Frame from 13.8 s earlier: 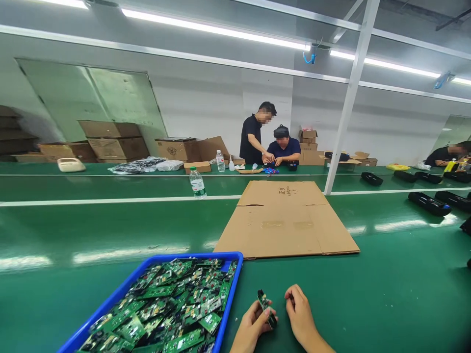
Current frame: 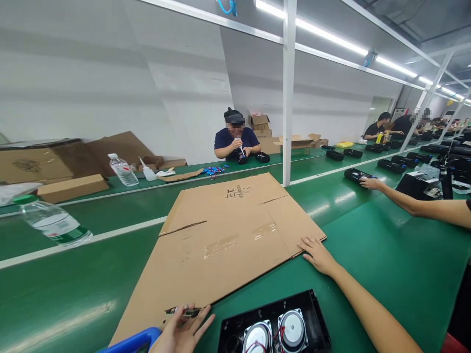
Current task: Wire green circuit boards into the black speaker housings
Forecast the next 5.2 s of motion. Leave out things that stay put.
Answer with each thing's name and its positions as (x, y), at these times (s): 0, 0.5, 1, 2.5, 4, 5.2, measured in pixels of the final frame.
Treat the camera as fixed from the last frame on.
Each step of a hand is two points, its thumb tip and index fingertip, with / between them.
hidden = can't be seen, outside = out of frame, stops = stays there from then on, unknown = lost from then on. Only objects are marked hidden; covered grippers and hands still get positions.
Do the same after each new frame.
green circuit board: (184, 312) outside hidden outside hidden hidden
black speaker housing: (274, 331) (274, 331) (271, 345) outside (347, 256) (316, 269)
left hand: (180, 309)/(183, 315) outside unknown
right hand: (302, 256)/(296, 245) (302, 248)/(297, 239) outside/(265, 296) outside (360, 259)/(374, 240) (222, 235)/(225, 227)

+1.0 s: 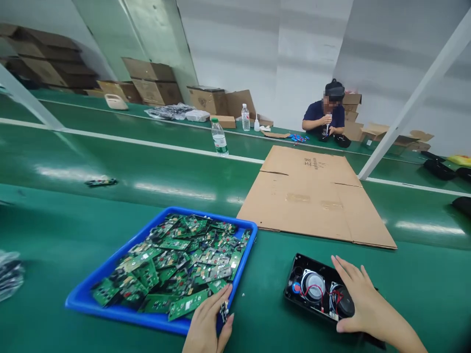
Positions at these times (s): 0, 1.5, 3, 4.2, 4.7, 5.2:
green circuit board: hidden (245, 321) hidden hidden hidden (252, 296)
black speaker housing: (331, 297) (309, 304) (455, 295) outside outside hidden
black speaker housing: hidden hidden (323, 173) (320, 175) (301, 213) (316, 261)
right hand: (339, 333)/(328, 261) (309, 315)/(303, 319) (449, 308)/outside (302, 194)/(304, 190) (320, 214)/(311, 210) (320, 280)/(321, 280)

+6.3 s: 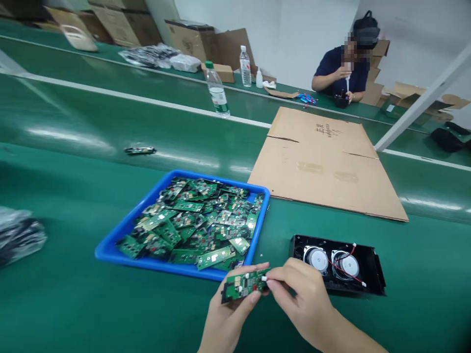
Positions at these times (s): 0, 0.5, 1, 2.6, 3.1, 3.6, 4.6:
green circuit board: (244, 285) (261, 270) (277, 260) hidden hidden hidden (309, 257)
black speaker housing: (337, 266) (337, 266) (337, 266) (323, 254) (329, 258) stops
left hand: (258, 283)/(254, 270) (266, 271)/(264, 263) (273, 269)/(277, 244) unknown
right hand: (272, 278)/(265, 285) (321, 241)/(314, 234) (295, 267)/(286, 281) (301, 269)/(311, 234) (373, 272)/(363, 274) (348, 265)/(337, 271) (330, 265)/(323, 269)

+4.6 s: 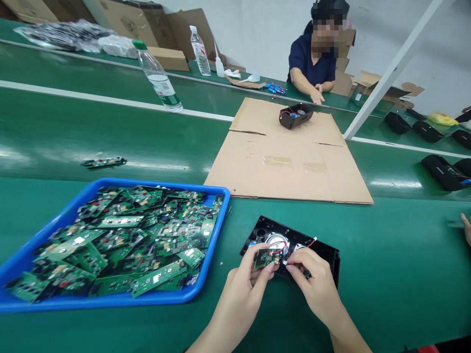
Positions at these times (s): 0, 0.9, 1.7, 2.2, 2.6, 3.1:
green circuit board: (268, 259) (276, 261) (272, 254) (275, 252) (278, 254) (286, 258)
left hand: (273, 262)/(273, 249) (277, 264)/(291, 251) (275, 258)/(275, 248) (279, 255)/(278, 246) (278, 259)/(284, 247) (279, 260)/(291, 256)
right hand: (291, 263)/(285, 268) (289, 260)/(282, 266) (306, 243)/(303, 249) (300, 257)/(294, 257) (293, 256)/(285, 262) (289, 260)/(286, 254)

